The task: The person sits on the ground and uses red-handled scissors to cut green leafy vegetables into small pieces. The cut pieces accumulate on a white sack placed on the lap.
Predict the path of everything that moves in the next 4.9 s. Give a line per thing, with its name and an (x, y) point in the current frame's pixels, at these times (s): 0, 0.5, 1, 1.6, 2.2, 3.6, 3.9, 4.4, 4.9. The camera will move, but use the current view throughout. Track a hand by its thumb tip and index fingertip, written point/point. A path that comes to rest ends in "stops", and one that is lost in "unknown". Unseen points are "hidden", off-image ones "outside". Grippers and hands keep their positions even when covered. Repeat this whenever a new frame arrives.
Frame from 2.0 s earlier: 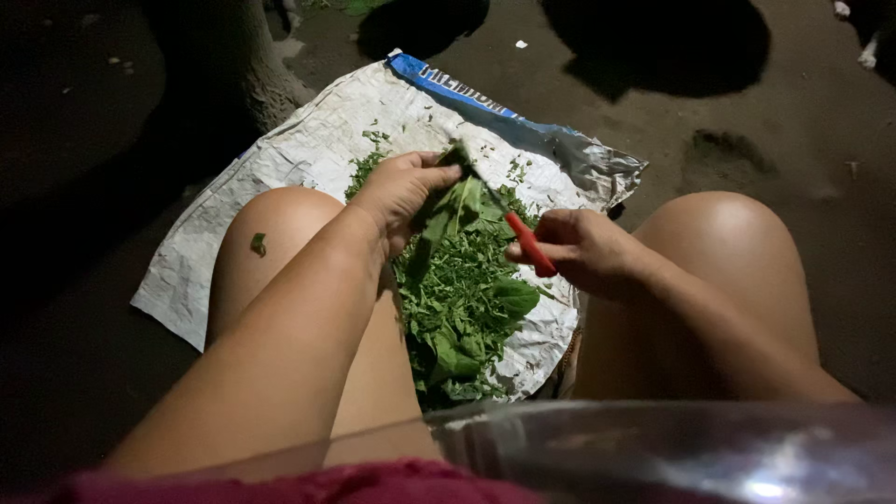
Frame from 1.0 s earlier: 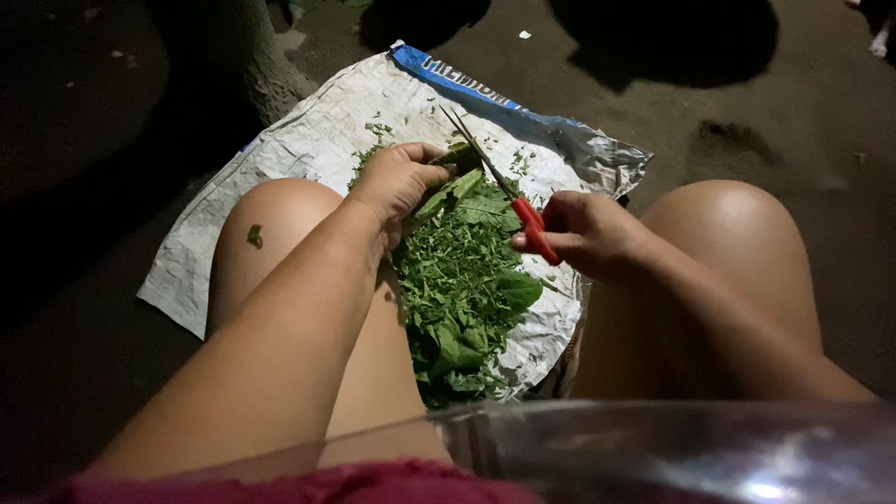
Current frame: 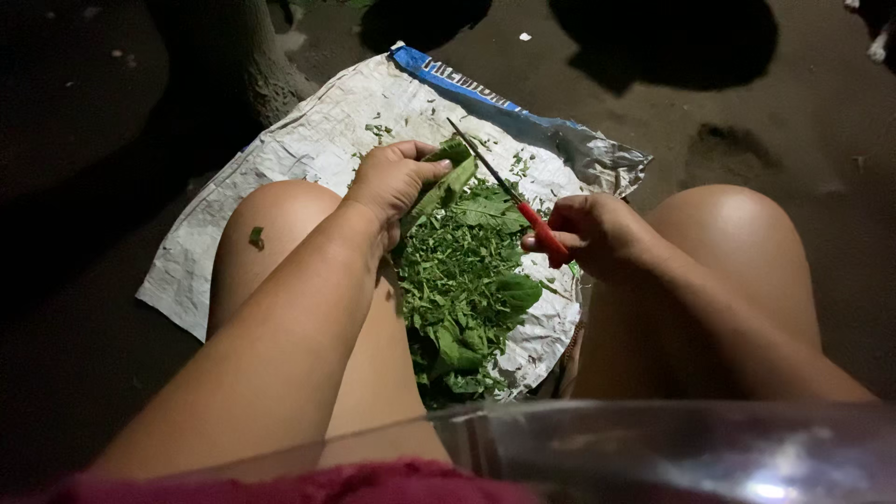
red-handled scissors: (519, 203) (517, 209) (518, 218) (518, 212) (513, 216) (512, 206) (506, 220) stops
left hand: (447, 164)/(448, 157) (464, 170)/(457, 163) (448, 169)/(453, 158) (453, 169)/(453, 158) (444, 156)/(442, 145) (438, 150)/(438, 145) (436, 155)/(435, 143) (440, 149)/(441, 144) (444, 160)/(447, 152)
right hand: (548, 211)/(541, 229) (531, 257)/(550, 254) (527, 264)/(545, 252) (538, 240)/(539, 245) (520, 256)/(544, 262) (525, 230)/(534, 242) (510, 259)/(537, 264) (526, 253)/(549, 261) (513, 257)/(541, 259)

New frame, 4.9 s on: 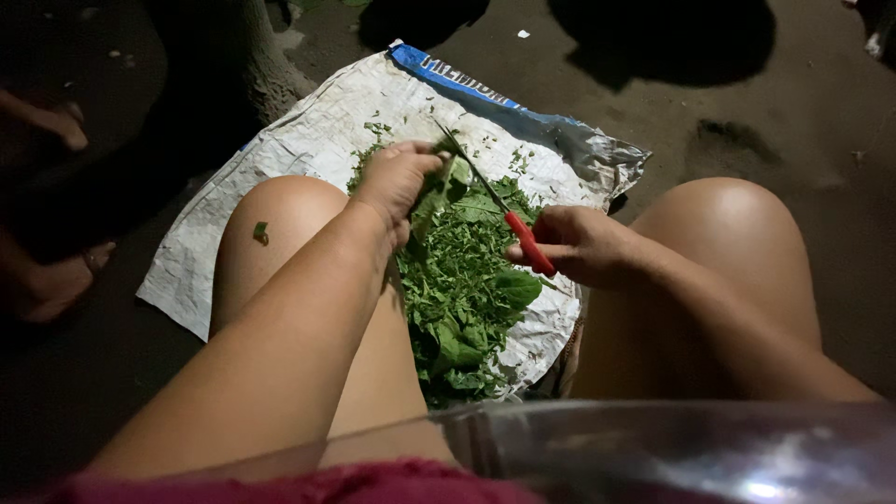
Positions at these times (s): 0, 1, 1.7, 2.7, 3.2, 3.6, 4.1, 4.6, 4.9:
left hand: (442, 159)/(445, 151) (462, 171)/(461, 165) (450, 169)/(456, 159) (454, 166)/(455, 157) (449, 175)/(451, 157) (451, 169)/(446, 143) (445, 163)/(437, 137) (442, 172)/(445, 130) (445, 160)/(446, 139)
right hand: (511, 255)/(539, 257) (524, 258)/(548, 254) (523, 258)/(551, 255) (538, 241)/(541, 242) (528, 260)/(549, 261) (522, 258)/(540, 254) (553, 207)/(547, 231) (526, 263)/(541, 254) (525, 248)/(548, 250)

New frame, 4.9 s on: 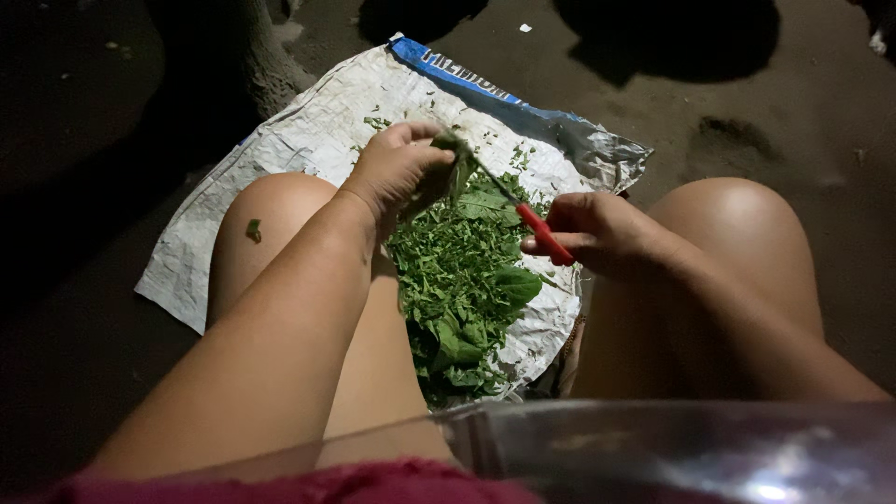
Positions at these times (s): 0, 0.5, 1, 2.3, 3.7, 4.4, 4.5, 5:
red-handled scissors: (518, 206) (521, 196) (518, 206) (512, 212) (507, 225) (513, 209) (517, 205) (509, 205)
bunch of green leaves: (449, 167) (442, 157) (449, 164) (450, 169) (432, 154) (440, 157) (437, 154) (447, 157)
left hand: (445, 158)/(446, 137) (438, 146)/(439, 144) (451, 158)/(450, 152) (447, 163)/(448, 158) (423, 140)/(413, 135) (432, 146)/(425, 139) (423, 142)/(416, 137) (442, 143)/(435, 133)
right hand: (526, 248)/(548, 249) (544, 225)/(539, 230) (544, 205)/(541, 226) (528, 253)/(549, 257) (516, 266)/(531, 266) (526, 246)/(542, 256) (525, 242)/(541, 259) (521, 241)/(535, 256)

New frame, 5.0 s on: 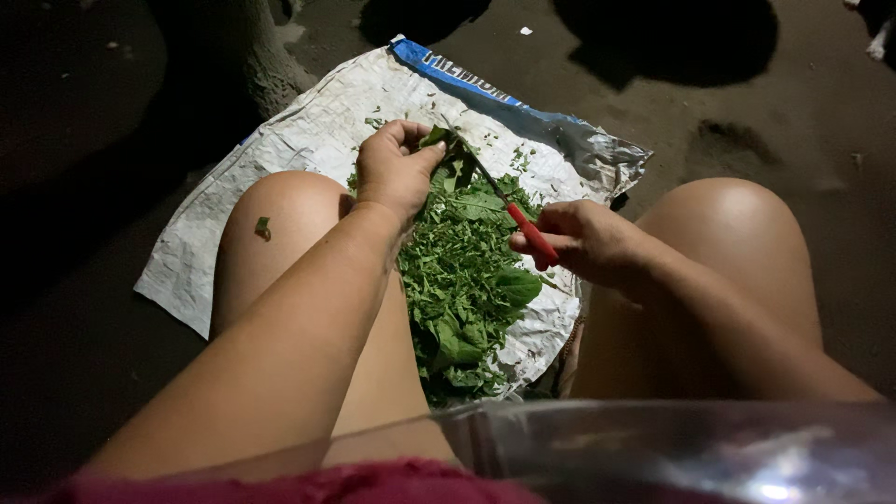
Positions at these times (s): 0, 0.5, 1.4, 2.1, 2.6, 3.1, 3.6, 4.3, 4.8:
bunch of green leaves: (448, 157) (450, 159) (453, 177) (448, 178) (444, 171) (444, 168) (452, 164) (464, 144) (431, 144)
left hand: (443, 143)/(436, 133) (441, 149)/(437, 137) (455, 161)/(456, 153) (454, 160)/(453, 153) (452, 154)/(451, 149) (445, 152)/(442, 134) (449, 146)/(448, 142) (458, 129)/(474, 162) (449, 145)/(444, 149)
right hand: (522, 241)/(535, 257) (522, 245)/(526, 248) (522, 252)/(533, 256) (523, 254)/(543, 255) (522, 257)/(544, 253) (536, 242)/(549, 249) (532, 247)/(555, 251) (514, 237)/(528, 243) (519, 243)/(535, 253)

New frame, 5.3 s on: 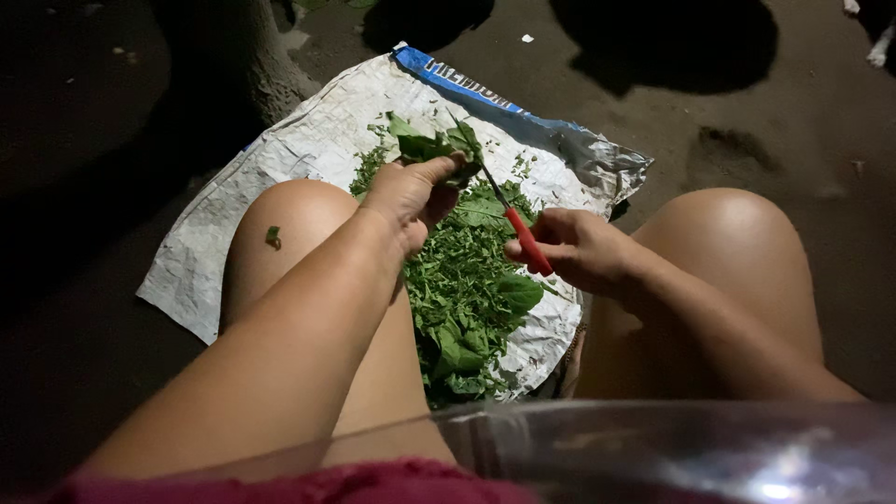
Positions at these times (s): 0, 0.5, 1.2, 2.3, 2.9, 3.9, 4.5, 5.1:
bunch of green leaves: (438, 146) (429, 144) (427, 142) (432, 143) (414, 139) (413, 137) (405, 131) (414, 144)
left hand: (452, 159)/(445, 156) (452, 149)/(444, 154) (450, 151)/(434, 154) (460, 159)/(448, 160) (438, 133)/(430, 145) (433, 136)/(426, 148) (437, 135)/(429, 143) (446, 147)/(444, 146)
right hand: (509, 251)/(530, 257) (516, 245)/(534, 259) (525, 249)/(544, 260) (529, 245)/(546, 252) (516, 253)/(530, 259) (506, 251)/(520, 262) (523, 242)/(545, 257) (509, 248)/(519, 260)

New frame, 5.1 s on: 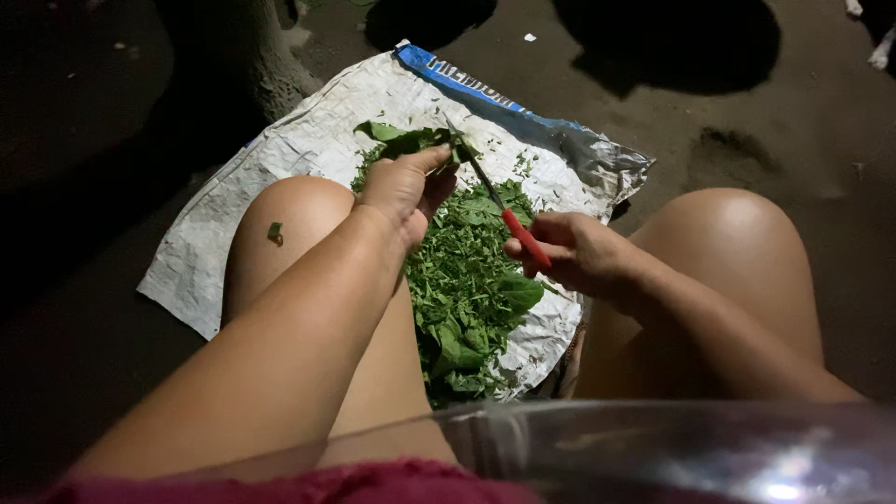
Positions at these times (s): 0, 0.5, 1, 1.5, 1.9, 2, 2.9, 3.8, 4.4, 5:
bunch of green leaves: (413, 143) (412, 149) (402, 150) (406, 146) (417, 156) (417, 154) (408, 142) (421, 145) (428, 146) (442, 143)
right hand: (508, 248)/(518, 259) (512, 248)/(530, 258) (502, 254)/(524, 266) (518, 248)/(539, 257) (503, 252)/(531, 266) (505, 252)/(533, 265) (501, 248)/(528, 261) (513, 240)/(538, 257) (512, 236)/(533, 253) (512, 232)/(530, 247)

